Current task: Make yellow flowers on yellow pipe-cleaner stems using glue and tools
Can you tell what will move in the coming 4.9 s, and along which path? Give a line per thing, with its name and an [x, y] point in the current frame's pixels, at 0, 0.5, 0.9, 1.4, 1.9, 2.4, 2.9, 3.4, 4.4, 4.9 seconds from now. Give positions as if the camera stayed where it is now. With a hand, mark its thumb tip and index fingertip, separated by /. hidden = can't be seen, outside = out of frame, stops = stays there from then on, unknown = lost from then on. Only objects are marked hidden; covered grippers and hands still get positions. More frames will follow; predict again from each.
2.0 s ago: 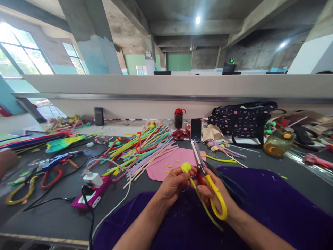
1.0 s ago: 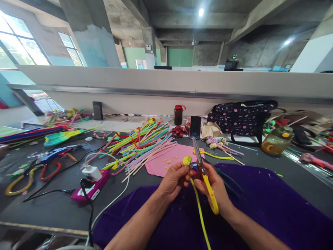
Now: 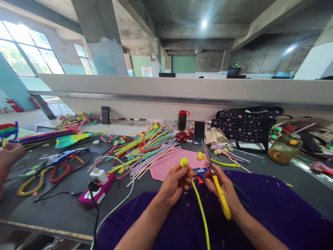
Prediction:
yellow pipe-cleaner flower with stem: [199, 199] [204, 201] [206, 202] [205, 201] [205, 200] [204, 200] [202, 198] [204, 202] [194, 198] [193, 200]
scissors with yellow and red handles: [215, 178] [204, 182] [204, 181] [204, 180] [204, 180] [204, 180] [210, 180] [202, 181] [210, 185] [203, 184]
right hand: [206, 180]/[206, 165] [207, 188]/[202, 168] [207, 188]/[203, 168] [206, 186]/[203, 167] [207, 185]/[203, 167] [206, 183]/[203, 168] [206, 183]/[206, 166] [207, 189]/[202, 169] [205, 187]/[205, 169] [202, 192]/[201, 171]

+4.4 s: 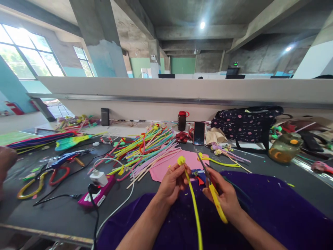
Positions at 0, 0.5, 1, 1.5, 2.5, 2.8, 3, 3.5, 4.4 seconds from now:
yellow pipe-cleaner flower with stem: [194, 199] [193, 201] [191, 201] [191, 201] [191, 201] [191, 201] [190, 201] [193, 201] [207, 208]
scissors with yellow and red handles: [211, 185] [204, 185] [204, 185] [204, 185] [205, 186] [205, 186] [205, 186] [213, 184] [214, 180]
left hand: [186, 167]/[188, 169] [187, 172]/[188, 174] [187, 173]/[188, 176] [187, 173]/[187, 176] [186, 173]/[187, 177] [187, 173]/[187, 177] [186, 173]/[187, 177] [187, 172]/[190, 175] [200, 180]/[203, 180]

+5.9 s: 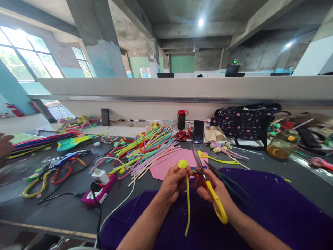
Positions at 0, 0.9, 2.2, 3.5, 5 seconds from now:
yellow pipe-cleaner flower with stem: [188, 195] [207, 207] [210, 203] [203, 202] [203, 202]
scissors with yellow and red handles: [207, 183] [210, 179] [211, 175] [207, 179] [208, 178]
left hand: [187, 171]/[190, 173] [197, 173]/[199, 174] [196, 172]/[194, 179] [197, 177]/[198, 179] [192, 169]/[195, 170]
right hand: [197, 192]/[197, 173] [200, 184]/[200, 190] [201, 179]/[200, 168] [198, 188]/[196, 181] [200, 184]/[195, 174]

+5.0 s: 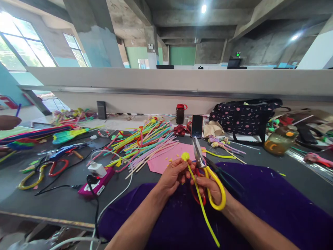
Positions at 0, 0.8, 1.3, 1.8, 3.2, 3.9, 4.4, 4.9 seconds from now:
yellow pipe-cleaner flower with stem: [199, 195] [188, 191] [188, 192] [188, 193] [164, 193] stops
scissors with yellow and red handles: [204, 172] [207, 172] [206, 175] [211, 171] hidden [265, 185] stops
left hand: [189, 163]/[192, 165] [188, 163]/[189, 165] [187, 163]/[188, 166] [188, 164]/[188, 168] [169, 167]/[170, 168] stops
right hand: [196, 178]/[192, 169] [197, 175]/[197, 164] [196, 180]/[198, 162] [201, 171]/[203, 158] unknown

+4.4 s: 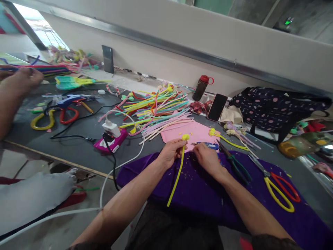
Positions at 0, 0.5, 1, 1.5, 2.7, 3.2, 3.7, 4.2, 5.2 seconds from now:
right hand: [196, 150]/[196, 151] [196, 156]/[196, 157] [198, 153]/[198, 154] [197, 170]/[197, 171] [190, 162]/[190, 163] [187, 168]/[188, 170] [200, 169]/[199, 170] [204, 162]/[203, 164] [213, 142]/[211, 143]

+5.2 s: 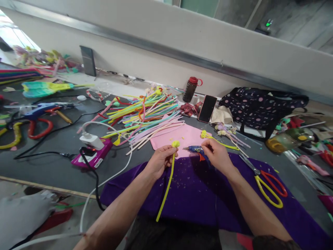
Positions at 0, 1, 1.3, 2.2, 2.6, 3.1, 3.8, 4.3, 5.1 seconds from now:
yellow pipe-cleaner flower with stem: [170, 179] [171, 174] [171, 175] [171, 178] [173, 179] [189, 171] [188, 170] [183, 180] [180, 182]
left hand: [177, 150]/[177, 152] [176, 149]/[176, 150] [176, 148]/[176, 150] [177, 149]/[176, 150] [180, 153]/[179, 154] [194, 148]/[193, 149] [191, 147]/[190, 150] [199, 158]/[198, 162] [201, 165]/[198, 168]
right hand: [204, 147]/[202, 149] [224, 128]/[219, 125] [221, 140]/[219, 141] [224, 158]/[224, 156] [226, 164]/[227, 158] [224, 168]/[226, 160] [207, 157]/[203, 155] [201, 163]/[194, 147] [203, 168]/[195, 158]

